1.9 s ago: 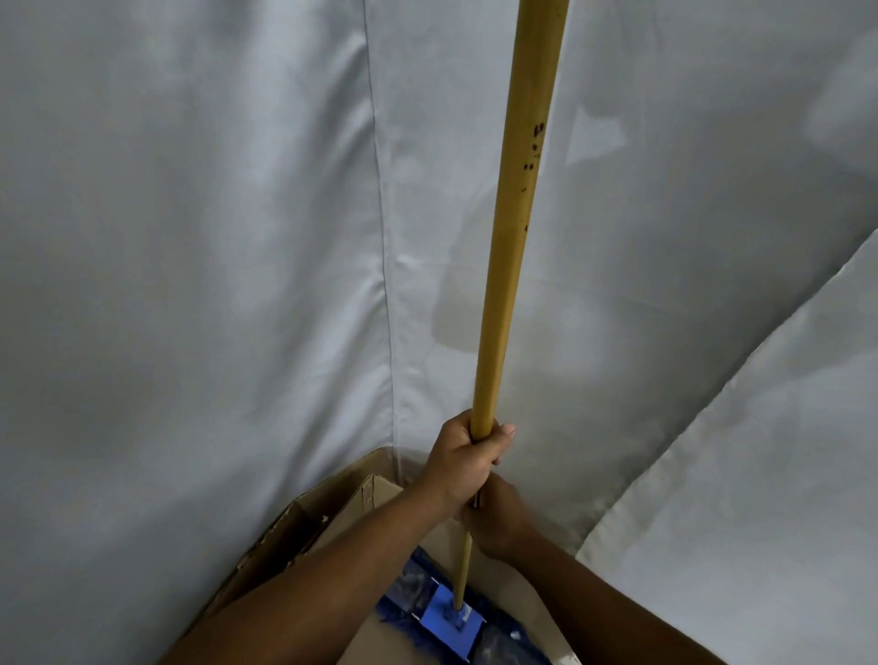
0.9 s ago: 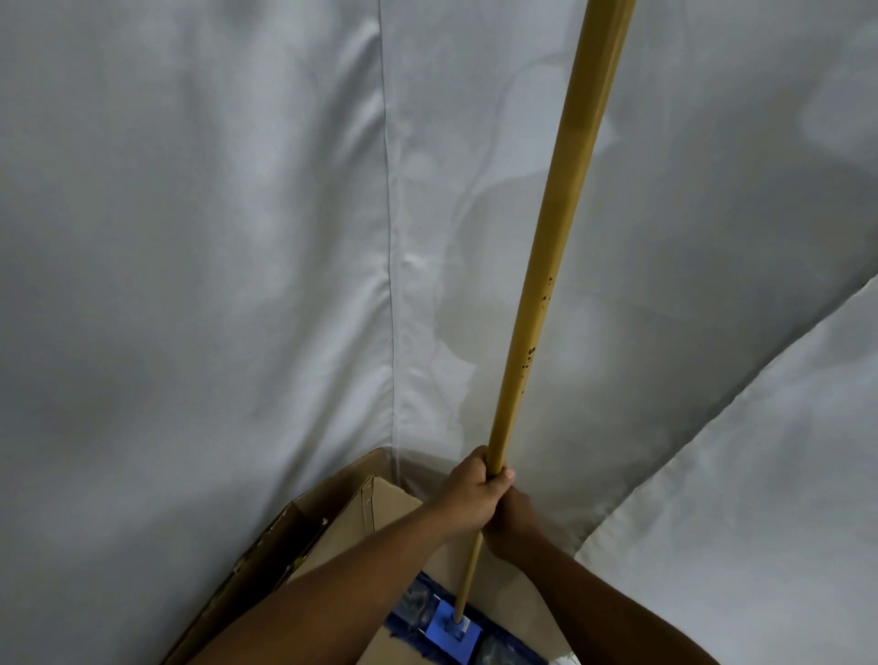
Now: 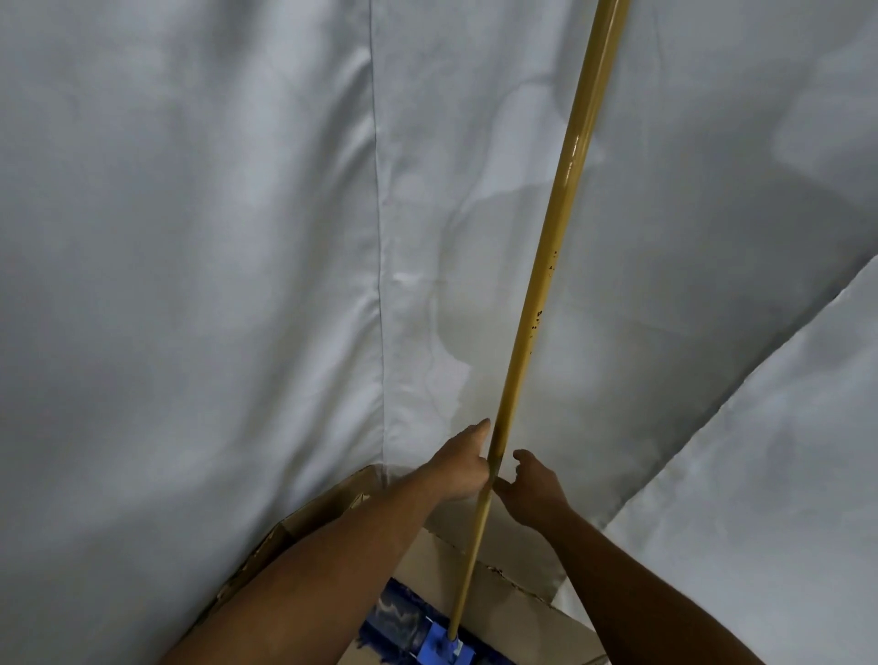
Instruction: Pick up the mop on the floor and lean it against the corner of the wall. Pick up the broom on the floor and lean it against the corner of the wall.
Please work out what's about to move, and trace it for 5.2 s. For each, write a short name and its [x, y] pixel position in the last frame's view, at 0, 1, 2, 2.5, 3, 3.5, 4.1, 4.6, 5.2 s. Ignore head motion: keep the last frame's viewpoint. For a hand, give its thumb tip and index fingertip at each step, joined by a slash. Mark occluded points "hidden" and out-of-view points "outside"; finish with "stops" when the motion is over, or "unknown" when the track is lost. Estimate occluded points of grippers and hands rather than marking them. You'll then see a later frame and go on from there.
left hand: [489, 458]/[489, 416] outside unknown
right hand: [490, 475]/[517, 450] outside unknown

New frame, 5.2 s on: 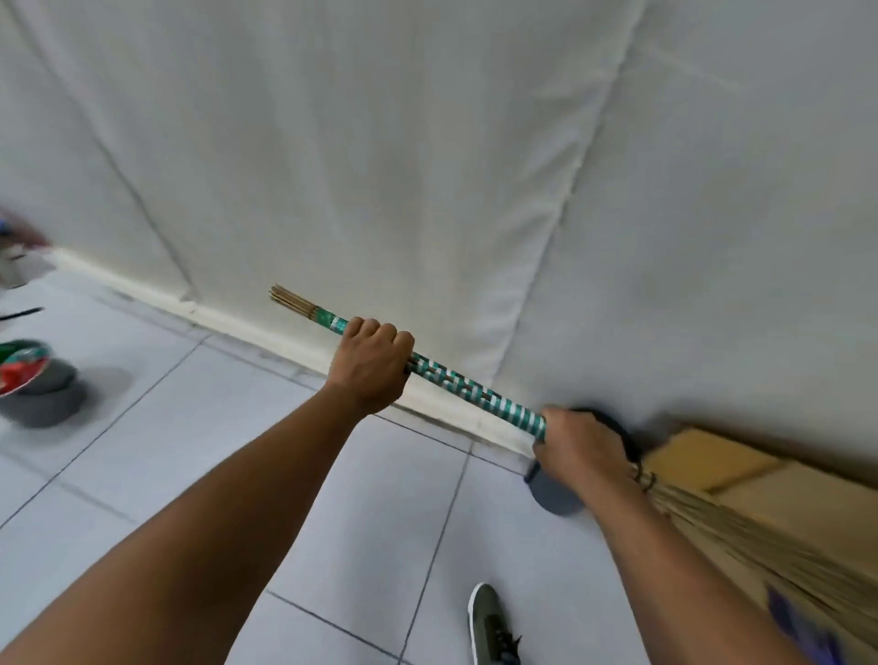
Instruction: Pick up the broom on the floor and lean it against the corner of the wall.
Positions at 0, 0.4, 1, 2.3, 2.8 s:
straw broom with teal-wrapped handle: [597, 457] [838, 635] outside outside outside
left hand: [404, 362]/[394, 357] [608, 427]/[597, 416] outside outside [806, 619]/[822, 626]
right hand: [538, 441]/[549, 434] [759, 575]/[769, 573] outside outside outside

